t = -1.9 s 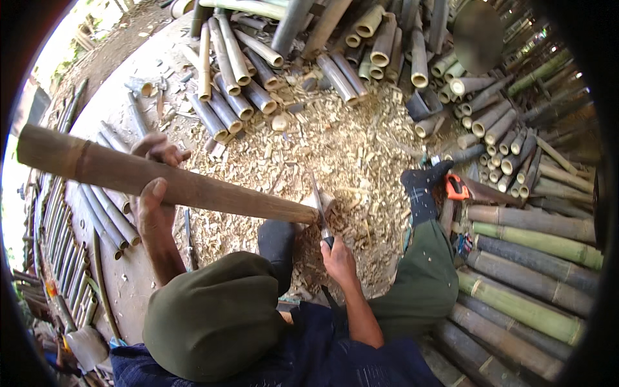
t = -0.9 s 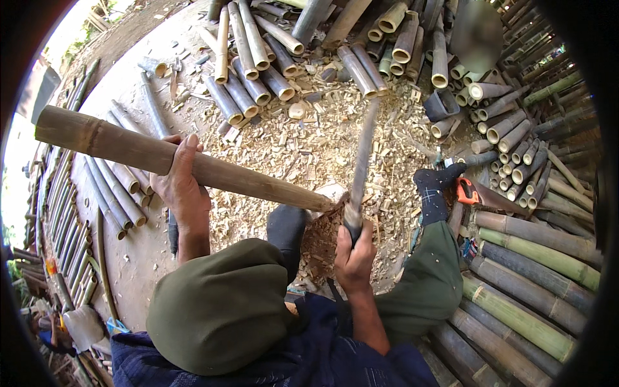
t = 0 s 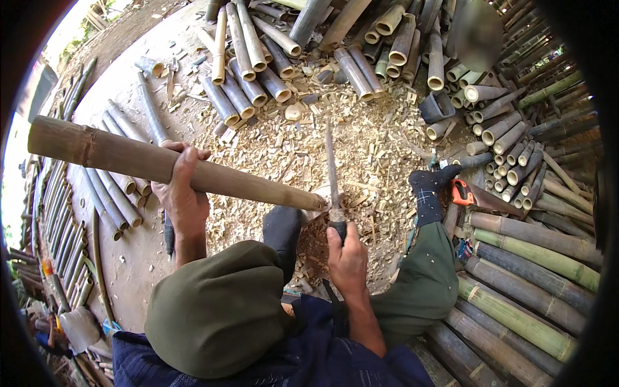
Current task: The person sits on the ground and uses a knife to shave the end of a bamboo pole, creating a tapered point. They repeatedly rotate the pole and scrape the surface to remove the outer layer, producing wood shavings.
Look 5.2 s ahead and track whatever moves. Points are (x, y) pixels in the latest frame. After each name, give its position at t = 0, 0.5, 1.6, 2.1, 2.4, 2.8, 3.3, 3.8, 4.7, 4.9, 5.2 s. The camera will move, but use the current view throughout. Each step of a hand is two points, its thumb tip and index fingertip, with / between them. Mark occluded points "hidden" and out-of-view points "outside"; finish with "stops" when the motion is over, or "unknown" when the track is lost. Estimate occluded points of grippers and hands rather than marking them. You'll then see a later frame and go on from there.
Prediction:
brown bamboo pole: (179, 171) (175, 171) (174, 173) (175, 173) (185, 161) (178, 176) (178, 177) (182, 176) (177, 175) (182, 170) (197, 177)
long black-handled knife: (333, 184) (348, 178) (338, 185) (342, 179) (334, 199) (357, 183) (327, 212) (335, 213) (346, 191) (330, 200) (336, 188)
left hand: (192, 153)/(182, 144) (206, 156)/(187, 145) (203, 170)/(188, 143) (206, 174)/(188, 147) (196, 158)/(186, 140) (219, 176)/(197, 148) (218, 164)/(192, 148) (218, 188)/(203, 145) (210, 163)/(189, 146) (200, 153)/(186, 142) (183, 151)/(173, 151)

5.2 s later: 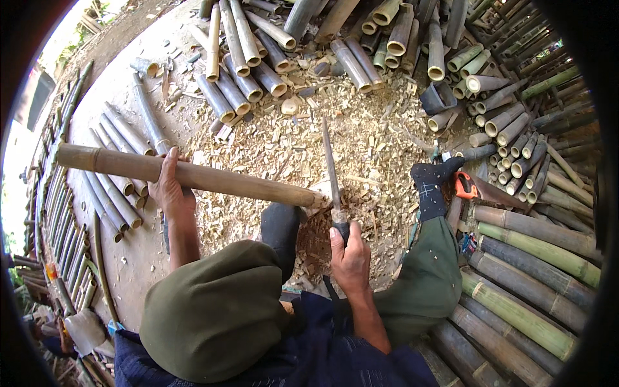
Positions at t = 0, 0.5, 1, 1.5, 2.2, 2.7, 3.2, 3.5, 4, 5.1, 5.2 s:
brown bamboo pole: (192, 176) (188, 155) (189, 158) (190, 150) (188, 160) (187, 154) (186, 149) (186, 143) (187, 149) (196, 133) (195, 135)
long black-handled knife: (334, 184) (339, 175) (347, 174) (348, 192) (333, 186) (336, 180) (350, 171) (332, 179) (338, 172) (330, 196) (329, 200)
left hand: (176, 151)/(166, 151) (186, 136)/(175, 129) (184, 131)/(173, 135) (193, 131)/(181, 126) (181, 132)/(173, 134) (186, 131)/(173, 130) (192, 130)/(178, 124) (195, 130)/(181, 122) (184, 126)/(176, 128) (206, 123)/(193, 113) (203, 123)/(191, 113)

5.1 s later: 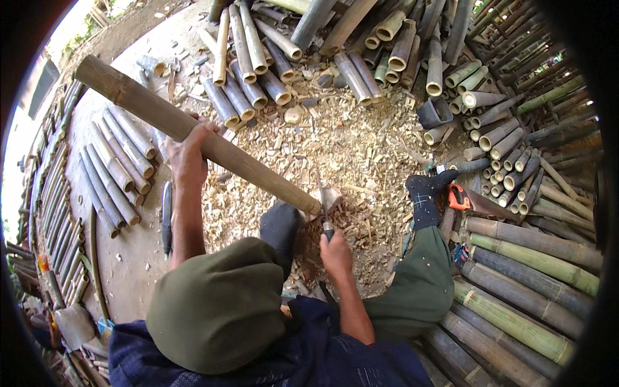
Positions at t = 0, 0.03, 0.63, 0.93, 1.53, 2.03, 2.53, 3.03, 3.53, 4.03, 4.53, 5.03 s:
brown bamboo pole: (198, 136) (197, 138) (190, 150) (196, 145) (192, 151) (194, 147) (193, 148) (194, 147) (198, 141) (227, 154) (140, 70) (209, 124)
long black-handled knife: (323, 203) (323, 207) (333, 183) (325, 211) (336, 185) (343, 182) (353, 197) (320, 206) (326, 217) (347, 227) (351, 218) (349, 222)
left hand: (209, 127)/(196, 117) (206, 127)/(195, 117) (193, 126)/(181, 128) (206, 128)/(191, 126) (195, 130)/(184, 129) (200, 133)/(189, 125) (206, 138)/(195, 124) (210, 151)/(205, 124) (220, 145)/(215, 118) (188, 130)/(162, 125) (153, 89)/(154, 76) (200, 115)/(204, 83)
right hand: (322, 229)/(334, 233) (323, 229)/(333, 233) (326, 228)/(336, 227) (324, 236)/(332, 239) (328, 232)/(337, 230) (327, 232)/(335, 229) (331, 235)/(338, 233) (320, 240)/(331, 243) (324, 246)/(333, 246) (342, 248)/(332, 247) (334, 242)/(332, 240) (333, 246)/(337, 247)

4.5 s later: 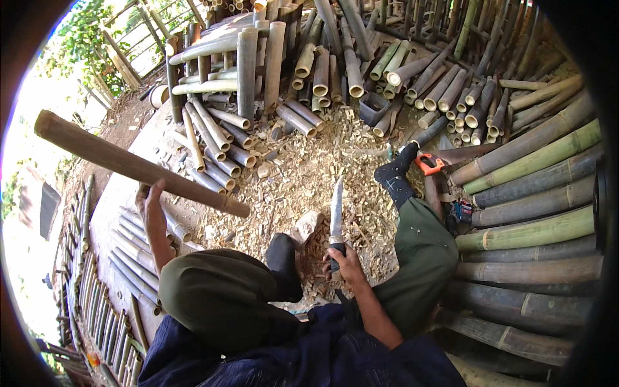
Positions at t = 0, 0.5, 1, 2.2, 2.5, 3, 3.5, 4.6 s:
brown bamboo pole: (145, 171) (198, 191) (197, 194) (203, 224) (204, 225) (201, 221) (201, 219) (198, 225)
long black-handled knife: (337, 224) (339, 229) (333, 230) (310, 220) (317, 233) (317, 230) (307, 222) (321, 204)
left hand: (157, 181)/(156, 173) (190, 186)/(187, 168) (196, 191)/(189, 183) (187, 208)/(183, 210) (190, 208)/(183, 213) (196, 203)/(188, 206) (188, 205)/(182, 206) (187, 206)/(178, 213)
right hand: (330, 249)/(330, 249) (334, 254)/(339, 254) (333, 255)/(341, 254) (319, 244)/(329, 243) (313, 243)/(325, 242) (322, 249)/(332, 248) (317, 245)/(328, 243) (313, 242)/(322, 238)

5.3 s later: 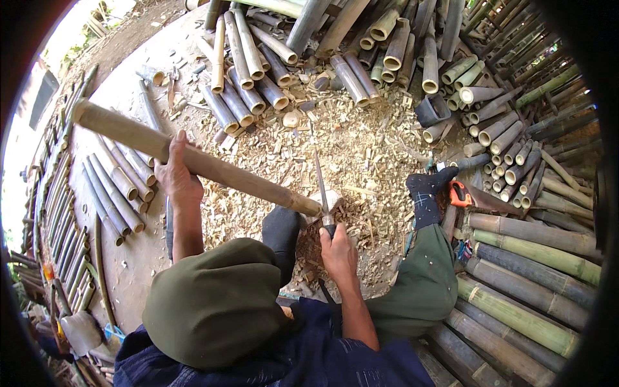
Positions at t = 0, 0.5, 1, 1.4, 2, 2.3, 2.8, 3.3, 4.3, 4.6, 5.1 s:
brown bamboo pole: (197, 162) (191, 156) (192, 158) (191, 165) (187, 161) (188, 160) (229, 103) (269, 123) (185, 90) stops
long black-handled knife: (323, 196) (328, 194) (340, 184) (327, 197) (357, 183) (329, 199) (333, 202) (359, 218) (374, 231) (504, 269) (401, 313)
left hand: (184, 136)/(176, 136) (196, 132)/(177, 135) (194, 138)/(180, 133) (189, 135)/(178, 137) (190, 147)/(177, 134) (195, 151)/(182, 132) (271, 166)/(258, 117) (286, 176)/(277, 164) (275, 225)/(261, 208) (266, 246)/(255, 231) (240, 257)/(231, 244)
right hand: (324, 231)/(336, 232) (328, 223)/(335, 225) (331, 229)/(340, 228) (328, 230)/(338, 234) (338, 230)/(346, 231) (329, 236)/(339, 238) (331, 238)/(338, 238) (348, 240)/(353, 242) (372, 242)/(376, 243) (462, 310)/(482, 302) (382, 325)/(396, 327)

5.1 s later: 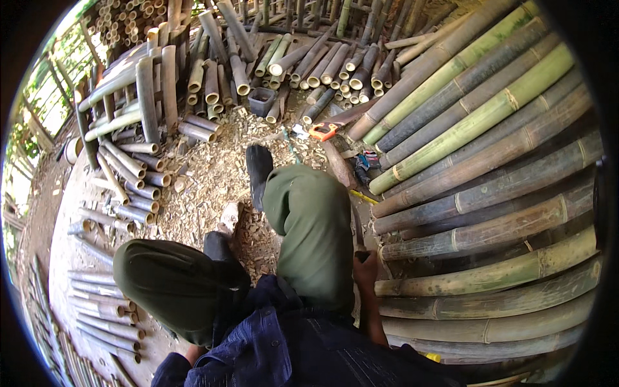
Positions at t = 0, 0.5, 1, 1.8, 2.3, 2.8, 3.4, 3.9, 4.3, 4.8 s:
broad-bladed dark-handled knife: (153, 313) (153, 313) (153, 313) (153, 313) (153, 313) (150, 306) (214, 237) (310, 241) (291, 226) (291, 226)
narrow chisel-like carving tool: (168, 303) (168, 303) (168, 303) (168, 303) (168, 303) (168, 303) (168, 303) (188, 274) (154, 277) (122, 245)
left hand: (217, 302)/(205, 299) (228, 311)/(218, 308) (242, 334)/(234, 331) (260, 334)/(253, 331) (220, 331)/(213, 329) (172, 320)/(168, 319) (242, 256)/(234, 249) (201, 275)/(196, 278) (146, 278)/(147, 283) (235, 251)/(228, 231)
right hand: (352, 257)/(367, 249) (366, 264)/(379, 256) (336, 317)/(346, 307) (343, 306)/(349, 296) (350, 268)/(352, 258) (311, 236)/(308, 227) (253, 231)/(249, 229) (340, 245)/(340, 240) (326, 228)/(319, 215) (251, 233)/(244, 214)

